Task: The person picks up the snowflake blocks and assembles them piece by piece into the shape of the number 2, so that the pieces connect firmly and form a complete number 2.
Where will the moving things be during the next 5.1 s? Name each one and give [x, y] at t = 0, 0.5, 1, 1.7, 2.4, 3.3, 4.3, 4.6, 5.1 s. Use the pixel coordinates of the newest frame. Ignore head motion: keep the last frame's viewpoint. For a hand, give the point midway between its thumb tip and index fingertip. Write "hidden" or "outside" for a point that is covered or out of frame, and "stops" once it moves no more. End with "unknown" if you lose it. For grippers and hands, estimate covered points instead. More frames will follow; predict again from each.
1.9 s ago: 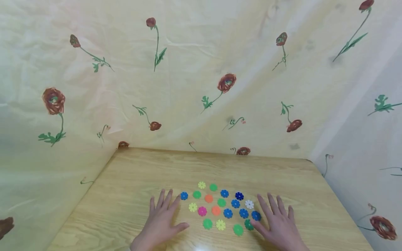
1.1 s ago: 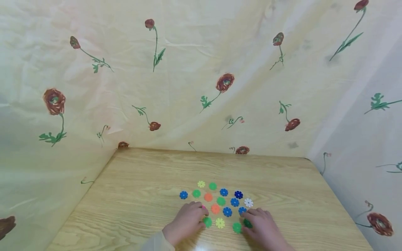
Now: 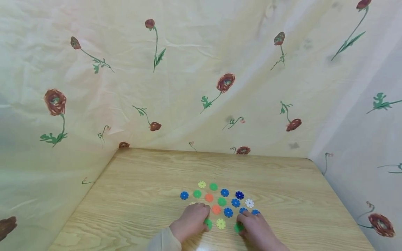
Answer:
light green snowflake block: [209, 224] [207, 224] [204, 219] [201, 212] [204, 206] [207, 210] [204, 212] [200, 208] [198, 209]
light green snowflake block: [239, 227] [238, 227] [239, 226] [233, 217] [221, 207] [212, 212] [210, 212] [207, 208] [205, 208]
left hand: [214, 226] [214, 228] [211, 222] [210, 215] [213, 212] [215, 212] [219, 215] [215, 210] [213, 210]
right hand: [245, 231] [244, 230] [244, 229] [237, 220] [225, 207] [218, 208] [219, 204] [222, 212] [225, 224]

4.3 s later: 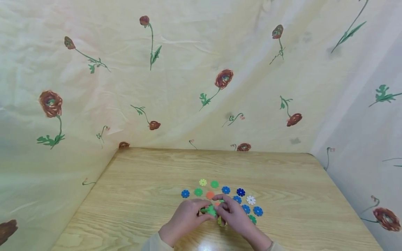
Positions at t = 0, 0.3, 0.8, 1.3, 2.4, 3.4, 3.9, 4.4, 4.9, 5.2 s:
light green snowflake block: [205, 211] [200, 207] [198, 207] [199, 207] [203, 211] [201, 212] [196, 209] stops
light green snowflake block: [211, 210] [208, 206] [206, 207] [206, 207] [211, 210] [206, 210] [202, 208] stops
yellow snowflake block: [221, 221] [221, 221] [222, 220] [224, 219] [218, 209] [214, 209] [210, 208] [209, 206] stops
dark green snowflake block: [252, 219] [252, 219] [252, 219] [252, 219] hidden hidden hidden [251, 219] [250, 218] [245, 213]
left hand: [220, 214] [216, 208] [214, 208] [214, 209] [219, 214] [220, 213] [216, 210] [216, 208] stops
right hand: [220, 202] [222, 210] [227, 222] [228, 223] [225, 214] [225, 211] [249, 216] [256, 221] [254, 222] [248, 218]

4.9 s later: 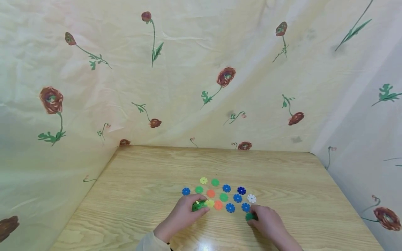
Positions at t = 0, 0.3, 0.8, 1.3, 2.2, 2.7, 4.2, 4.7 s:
light green snowflake block: [195, 208] [195, 207] [198, 208] hidden hidden hidden [192, 222] [193, 222]
yellow snowflake block: [209, 203] [209, 203] [213, 203] [214, 204] [214, 206] [212, 206] [200, 207] [201, 208]
dark green snowflake block: [251, 217] [246, 212] [228, 207] [223, 206] [220, 209] [216, 211] [209, 210] [210, 210]
right hand: [255, 221] [248, 217] [232, 210] [228, 208] [226, 211] [224, 213] [260, 201] [255, 203]

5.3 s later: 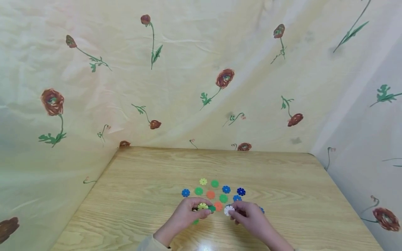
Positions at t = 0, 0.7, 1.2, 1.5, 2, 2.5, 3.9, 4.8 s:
light green snowflake block: [195, 222] [198, 223] [198, 224] [197, 225] [199, 227] hidden [197, 231] [200, 233]
white snowflake block: [229, 210] [223, 211] [222, 211] [221, 213] [219, 214] [218, 212] [210, 203] [214, 204]
blue snowflake block: [262, 210] [262, 210] [262, 210] [262, 210] [262, 210] [262, 210] [260, 211] [238, 209]
right hand: [234, 213] [228, 213] [226, 214] [225, 216] [225, 217] [223, 216] [266, 213] [239, 213]

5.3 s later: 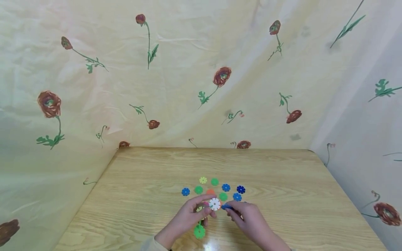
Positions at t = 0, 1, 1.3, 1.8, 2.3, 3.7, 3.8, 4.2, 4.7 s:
light green snowflake block: [200, 232] [198, 239] [198, 240] [197, 240] [195, 240] [190, 240] [190, 240] [190, 241] [193, 246]
light green snowflake block: [200, 224] [199, 230] [198, 231] [198, 231] [196, 231] hidden hidden hidden [194, 237]
yellow snowflake block: [200, 210] [201, 222] [200, 224] [200, 224] [198, 225] hidden hidden hidden [197, 230]
white snowflake block: [214, 204] [213, 210] [212, 210] [211, 211] [210, 211] [208, 212] stops
blue snowflake block: [226, 207] [221, 211] [219, 211] [218, 212] [217, 212] [215, 214] stops
left hand: [221, 202] [221, 208] [220, 208] [219, 209] [217, 209] [217, 211] [217, 212] [219, 213] [218, 217]
right hand: [232, 210] [228, 215] [226, 215] [226, 215] [224, 216] [221, 217] stops

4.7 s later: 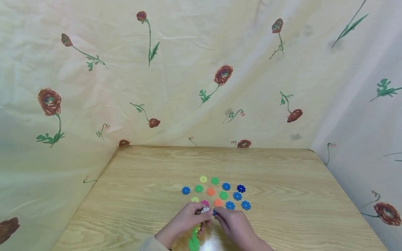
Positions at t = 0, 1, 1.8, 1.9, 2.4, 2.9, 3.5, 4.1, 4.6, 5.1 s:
light green snowflake block: [193, 245] [194, 241] [194, 239] [193, 238] [193, 236] [191, 236] [191, 239] [191, 239] [193, 236] [195, 240]
white snowflake block: [205, 211] [200, 206] [203, 207] [203, 207] [204, 209] [202, 210] [204, 214] [201, 213] [195, 207] [195, 209]
blue snowflake block: [214, 213] [209, 206] [212, 208] [213, 208] [213, 210] [212, 211] [212, 214] [210, 212] [202, 205] [202, 206]
blue snowflake block: [246, 205] [245, 205] [231, 206] [227, 207] [221, 212] [220, 213] [218, 217] [217, 213] [209, 204] [209, 204]
left hand: [219, 216] [214, 208] [217, 209] [218, 210] [218, 211] [217, 212] [219, 217] [221, 214] [215, 206] [216, 207]
right hand: [220, 216] [252, 207] [236, 209] [233, 211] [227, 213] [227, 215] [225, 218] [223, 213] [237, 209] [235, 209]

